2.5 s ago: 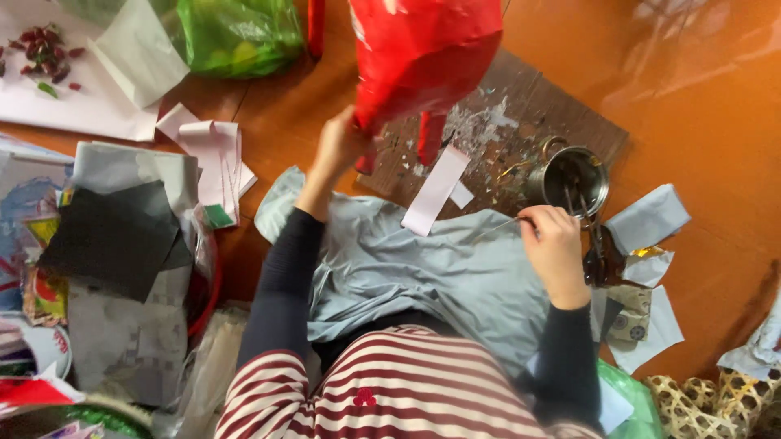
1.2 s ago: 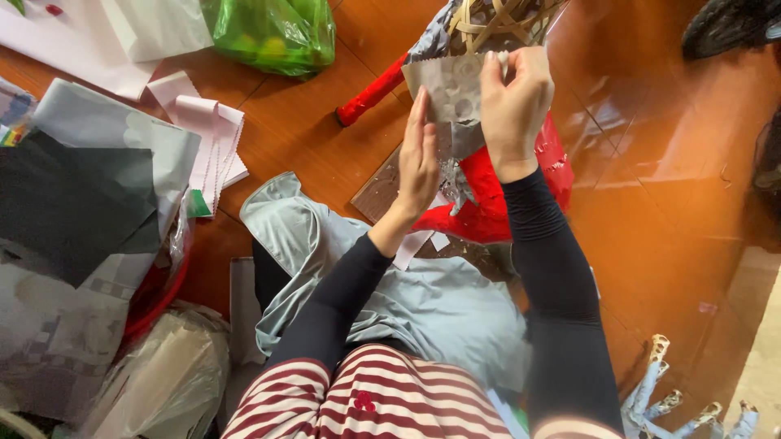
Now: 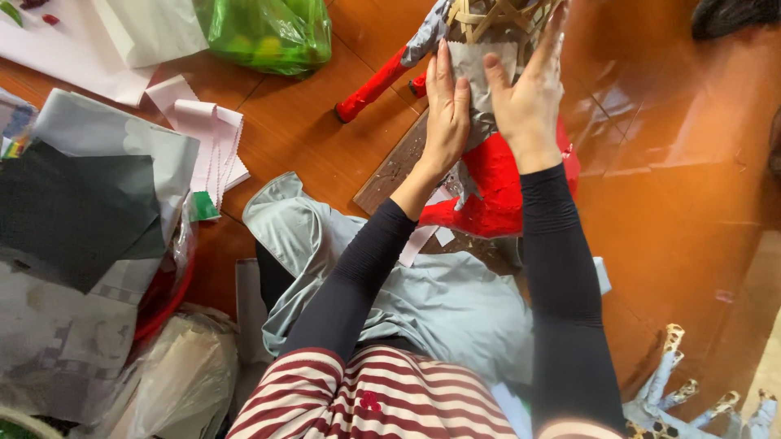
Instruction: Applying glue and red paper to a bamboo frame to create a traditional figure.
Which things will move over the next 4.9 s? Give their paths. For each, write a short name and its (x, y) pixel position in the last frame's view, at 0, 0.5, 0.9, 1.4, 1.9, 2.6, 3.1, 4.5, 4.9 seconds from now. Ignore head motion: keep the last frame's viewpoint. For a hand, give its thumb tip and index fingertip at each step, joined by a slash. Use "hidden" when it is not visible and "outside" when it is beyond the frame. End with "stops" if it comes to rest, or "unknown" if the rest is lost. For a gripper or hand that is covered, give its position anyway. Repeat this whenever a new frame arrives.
red paper and bamboo horse figure: (491, 128) (483, 132) (486, 134) (529, 104) (520, 135) (522, 130) (517, 124) (457, 158) (499, 148)
grey paper patch: (480, 76) (476, 75) (472, 82) (477, 97) (478, 96) (499, 100) (488, 95) (410, 85) hidden
left hand: (464, 80)/(442, 42) (448, 69)/(432, 31) (440, 72)/(430, 38) (452, 66)/(483, 44) (448, 53)/(498, 53) (453, 168)/(463, 154) (429, 218)/(443, 204) (423, 215)/(424, 201) (448, 183)/(444, 169)
right hand: (485, 64)/(565, 14) (511, 54)/(547, 19) (491, 103)/(499, 51) (491, 111)/(499, 57) (489, 119)/(510, 62) (503, 91)/(553, 39) (586, 115)/(601, 71) (474, 209)/(479, 195) (479, 216)/(487, 206)

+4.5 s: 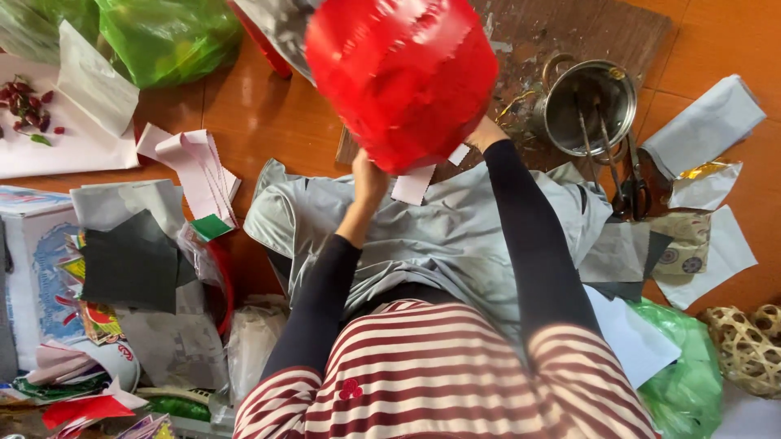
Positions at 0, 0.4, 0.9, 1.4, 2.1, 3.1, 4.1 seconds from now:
red paper and bamboo horse figure: (384, 71) (394, 41) (404, 19) (259, 67) (233, 95) (279, 80) (306, 81)
left hand: (387, 151)/(381, 136) (367, 114)/(353, 101) (353, 96)/(332, 65) (282, 96)/(260, 73) (255, 97)/(244, 78) (267, 117)/(254, 106) (252, 125)/(255, 113)
right hand: (435, 117)/(434, 98) (419, 132)/(424, 115) (442, 108)/(451, 84) (335, 133)/(333, 112) (319, 146)/(309, 122) (363, 164)/(362, 153) (336, 158)/(329, 148)

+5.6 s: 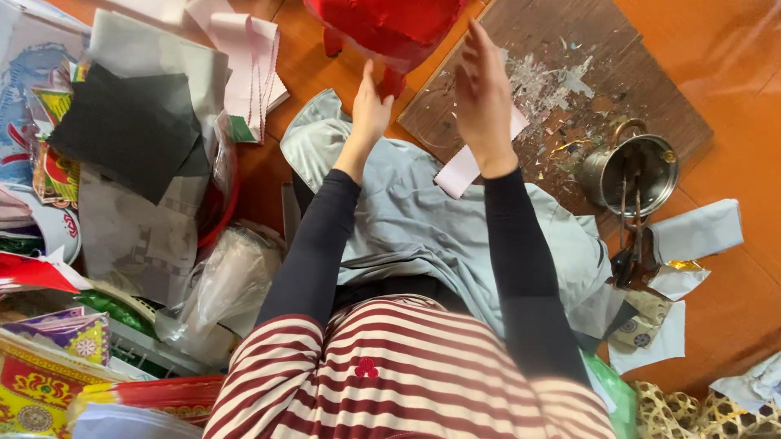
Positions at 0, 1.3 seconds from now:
red paper and bamboo horse figure: (388, 24) outside
left hand: (391, 95)/(371, 63) (458, 183)/(453, 180)
right hand: (461, 75)/(471, 27) (589, 237)/(597, 235)

